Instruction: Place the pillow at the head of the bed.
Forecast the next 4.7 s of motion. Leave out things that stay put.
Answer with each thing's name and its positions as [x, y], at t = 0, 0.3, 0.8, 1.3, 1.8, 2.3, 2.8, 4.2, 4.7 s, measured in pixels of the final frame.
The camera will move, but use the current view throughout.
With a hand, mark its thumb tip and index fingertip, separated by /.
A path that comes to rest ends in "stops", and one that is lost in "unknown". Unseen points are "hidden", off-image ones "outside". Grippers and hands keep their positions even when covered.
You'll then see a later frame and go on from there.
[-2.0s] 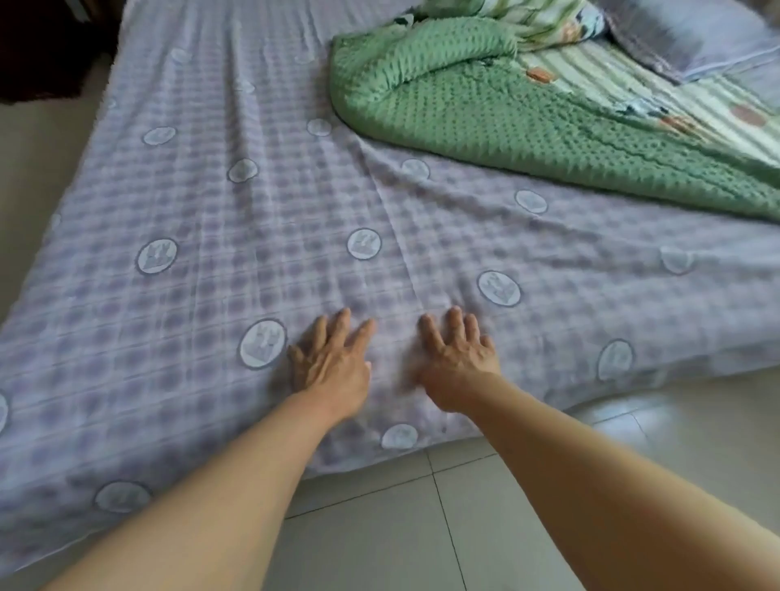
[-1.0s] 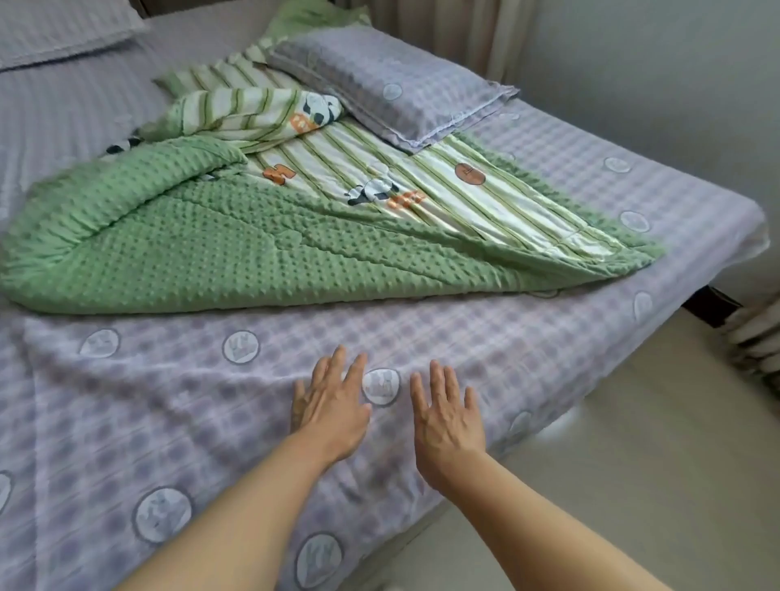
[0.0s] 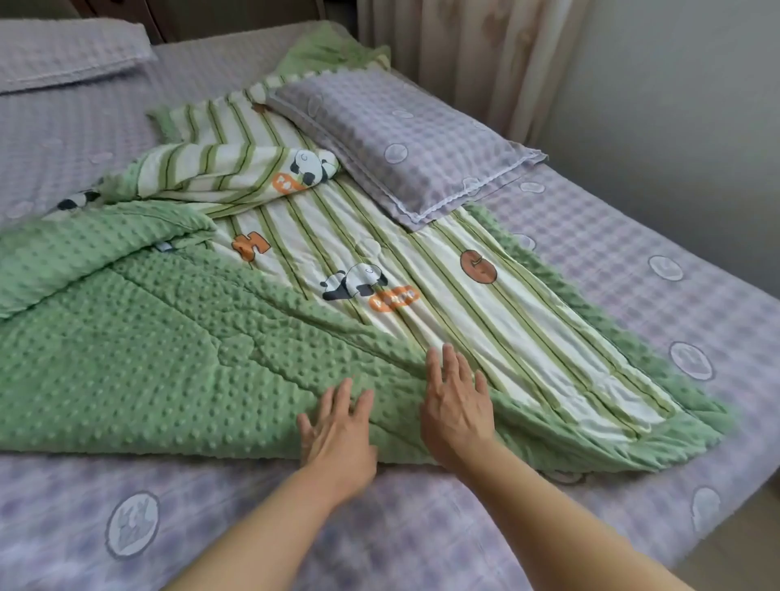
green striped panda quilt: [256, 256] [257, 265] [264, 269] [243, 273] [222, 285] [211, 298] [218, 310] [516, 292] [175, 325]
left hand: [373, 440]/[369, 383] [319, 401]/[328, 370] [224, 436]/[222, 413] [159, 574]/[171, 535] [116, 543]/[138, 497] outside [246, 560]/[241, 475] [608, 334]/[611, 311] [650, 298]/[619, 262]
right hand: [432, 394]/[433, 337] [373, 366]/[382, 335] [319, 502]/[301, 484] [223, 567]/[209, 558] outside/[189, 584] outside/[87, 575] [301, 565]/[291, 486] [703, 380]/[679, 353] [687, 309]/[666, 272]

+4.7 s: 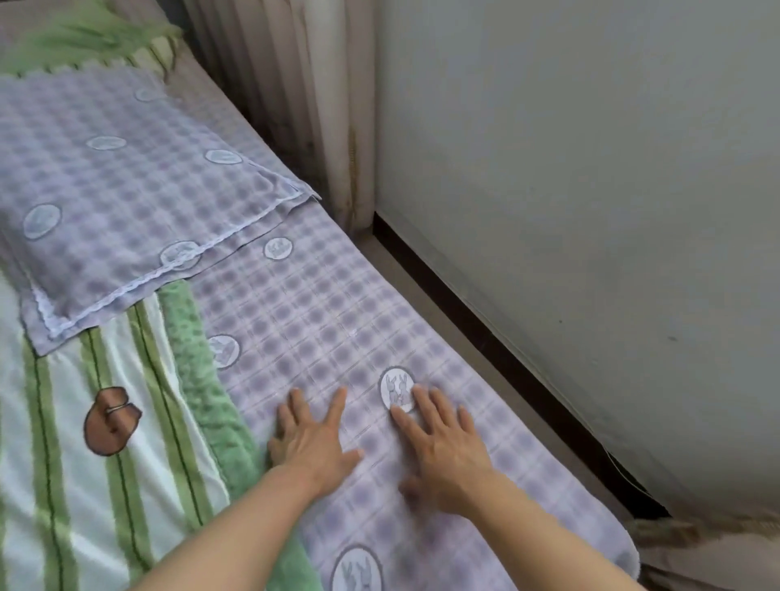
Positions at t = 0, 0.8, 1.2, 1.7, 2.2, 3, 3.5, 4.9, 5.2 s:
purple plaid pillow with lace trim: [122, 183] [122, 183] [122, 183] [122, 183] [122, 183] [122, 183] [122, 183] [119, 56] outside
left hand: [364, 442]/[340, 378] [351, 340]/[305, 310] [322, 308]/[279, 292] [283, 222]/[237, 212] [173, 185]/[129, 169] [133, 161]/[85, 152] [83, 173]/[14, 162] [6, 32]/[20, 50] outside
right hand: [400, 465]/[393, 396] [383, 352]/[347, 313] [331, 310]/[301, 288] [321, 226]/[297, 206] [211, 171]/[205, 143] [166, 149]/[157, 122] [156, 156]/[161, 117] [184, 54]/[170, 39] outside

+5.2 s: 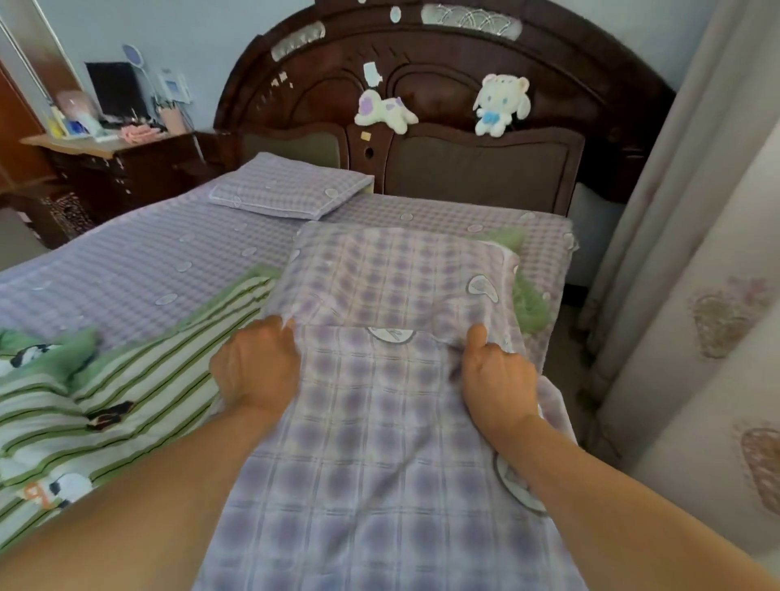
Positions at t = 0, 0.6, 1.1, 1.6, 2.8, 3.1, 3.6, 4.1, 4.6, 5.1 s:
purple plaid pillow with lace trim: [388, 384] [451, 230] [492, 186] [463, 164] [408, 204] [410, 204] [422, 209] stops
left hand: [281, 318]/[276, 343] [371, 195]/[371, 220] [436, 161]/[430, 180] [415, 152]/[419, 167] [393, 214]/[387, 217] [410, 215]/[382, 214] [416, 217]/[388, 220] [430, 213]/[409, 209] [439, 225]/[413, 234] [440, 250]/[425, 254]
right hand: [487, 387]/[482, 363] [523, 217]/[519, 207] [541, 166]/[538, 165] [494, 142]/[491, 142] [422, 192]/[414, 186] [422, 195]/[426, 182] [428, 195]/[431, 182] [425, 209]/[422, 198] [450, 213]/[445, 201] [450, 240]/[443, 226]

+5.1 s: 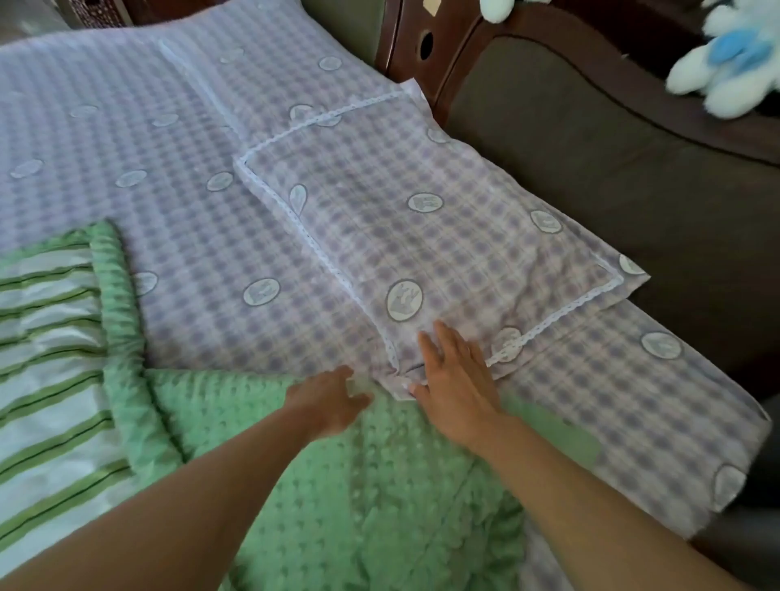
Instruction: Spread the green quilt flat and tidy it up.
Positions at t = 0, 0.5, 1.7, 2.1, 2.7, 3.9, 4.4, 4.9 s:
green striped panda quilt: [122, 439] [122, 439] [194, 439] [116, 395] [235, 320] [272, 315] [276, 313] [266, 265]
left hand: [372, 388]/[352, 364] outside/[202, 523] [161, 287]/[160, 269] outside/[11, 88] [272, 75]/[236, 19] [340, 197]/[338, 159] [260, 134]/[271, 130] [250, 37]/[255, 28]
right hand: [407, 376]/[420, 323] [228, 544]/[264, 484] [228, 279]/[212, 226] [254, 256]/[254, 259] [359, 97]/[382, 103] [434, 205]/[433, 171] [357, 178]/[355, 152] [365, 121]/[334, 98]

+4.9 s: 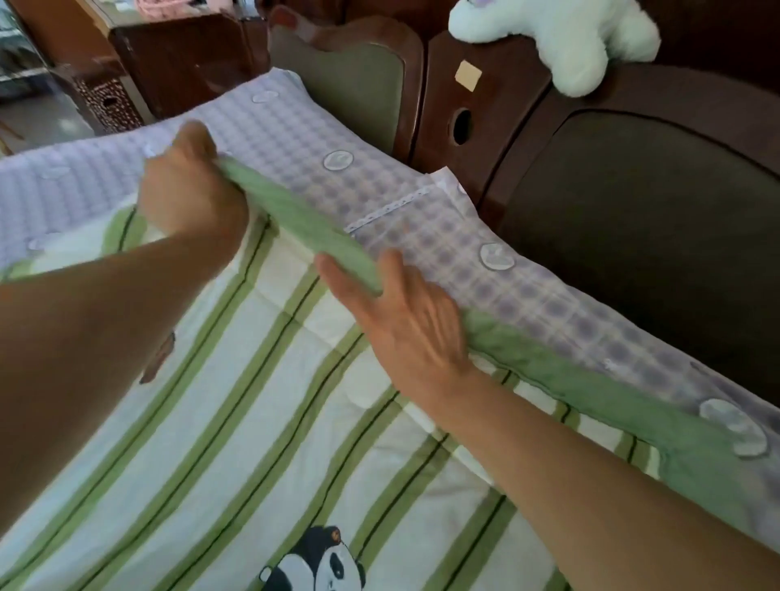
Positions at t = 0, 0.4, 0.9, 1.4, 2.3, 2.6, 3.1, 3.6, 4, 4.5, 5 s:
green striped panda quilt: [256, 451] [330, 444] [389, 474] [337, 504] outside outside [137, 416] stops
left hand: [195, 175]/[207, 158] [380, 298]/[372, 247] [481, 354]/[462, 297] [533, 520]/[494, 438] outside outside outside outside unknown
right hand: [394, 293]/[339, 255] [466, 309]/[474, 276] [557, 346]/[558, 296] [735, 463]/[698, 402] outside outside outside outside unknown

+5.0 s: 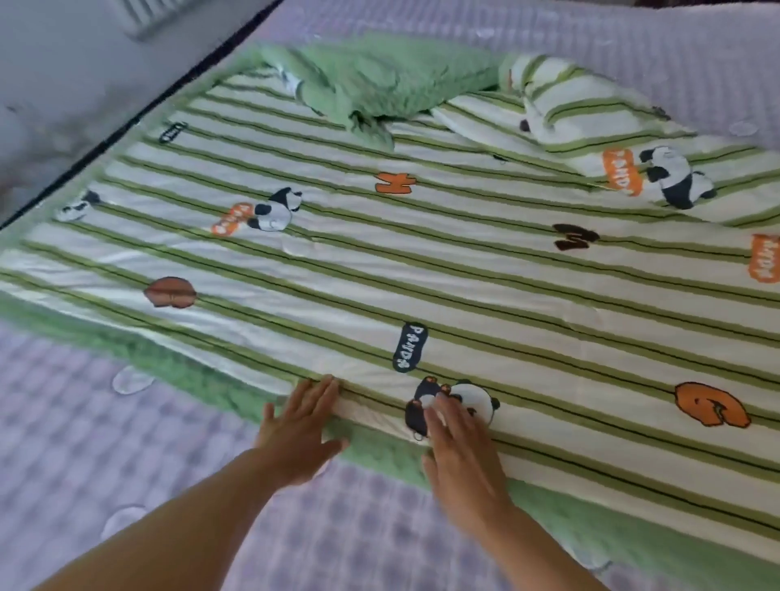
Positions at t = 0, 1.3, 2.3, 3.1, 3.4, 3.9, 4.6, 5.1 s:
green striped panda quilt: [451, 232] [451, 232] [451, 232] [451, 232] [451, 232] [451, 232] [451, 232] [263, 32]
left hand: [348, 434]/[338, 374] outside outside [16, 238]/[45, 207] [24, 207]/[50, 180] [122, 148]/[150, 130] [197, 85]/[211, 99] [249, 63]/[262, 76]
right hand: [424, 493]/[433, 439] outside outside/[4, 327] [26, 238]/[54, 207] [21, 238]/[61, 217] [122, 152]/[154, 149] [176, 96]/[202, 93] [236, 73]/[253, 79]

